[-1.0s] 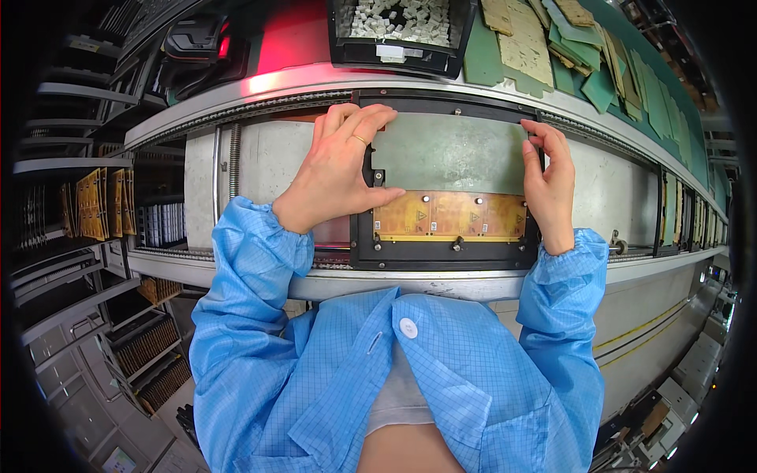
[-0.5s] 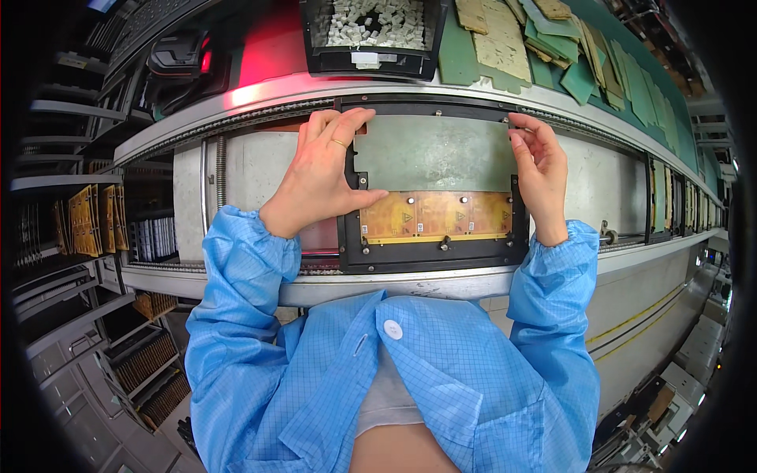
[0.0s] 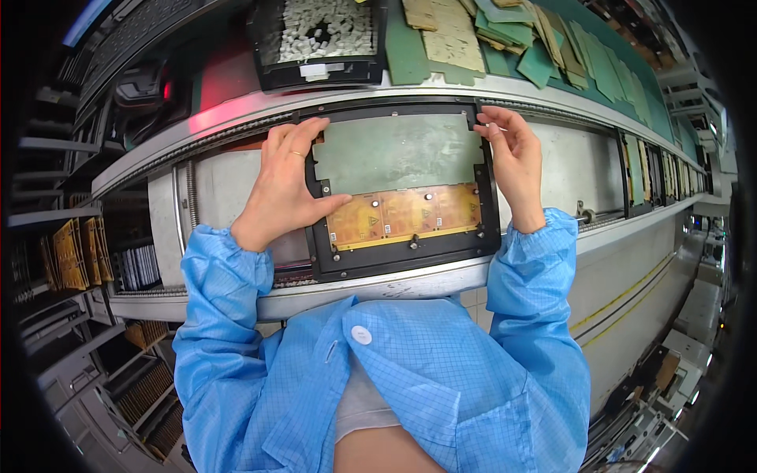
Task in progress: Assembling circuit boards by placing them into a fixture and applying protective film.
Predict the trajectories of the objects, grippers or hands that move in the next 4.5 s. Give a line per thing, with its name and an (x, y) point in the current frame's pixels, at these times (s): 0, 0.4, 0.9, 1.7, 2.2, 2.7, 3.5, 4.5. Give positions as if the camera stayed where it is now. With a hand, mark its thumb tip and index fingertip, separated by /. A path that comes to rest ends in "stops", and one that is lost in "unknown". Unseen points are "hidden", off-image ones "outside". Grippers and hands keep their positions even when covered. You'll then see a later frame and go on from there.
pale green protective cover sheet: (397, 153) (403, 150) (406, 153) (412, 159) (415, 157) (420, 155) stops
left hand: (338, 197)/(329, 122) (343, 194)/(336, 120) (345, 197)/(341, 123) (350, 202)/(351, 136) (351, 198)/(357, 135) (359, 199)/(363, 138) (366, 198)/(369, 136) (364, 202)/(351, 163)
right hand: (489, 126)/(483, 110) (492, 124)/(484, 108) (494, 130)/(487, 115) (501, 135)/(495, 123) (501, 133)/(495, 119) (509, 136)/(504, 122) (506, 141)/(500, 127) (443, 184)/(414, 160)

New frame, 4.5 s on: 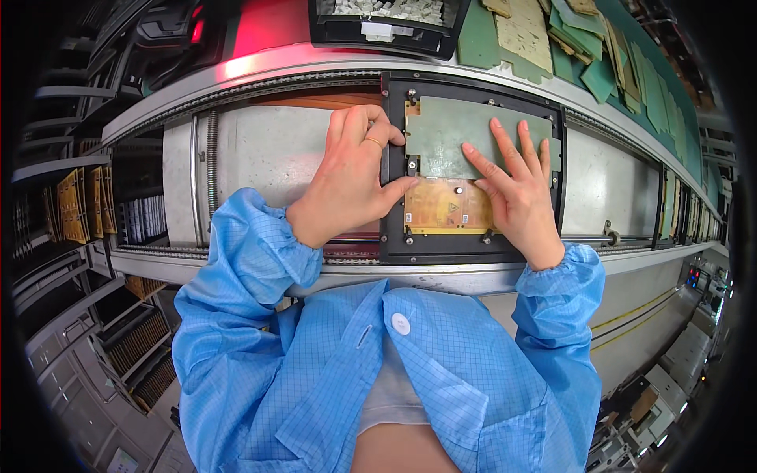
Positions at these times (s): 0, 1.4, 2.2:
pale green protective cover sheet: (479, 140) (491, 141) (503, 146)
left hand: (405, 182)/(399, 138) (445, 185)/(475, 147) (358, 168)/(384, 136)
right hand: (491, 179)/(467, 147) (553, 191)/(517, 152) (569, 234)/(557, 198)

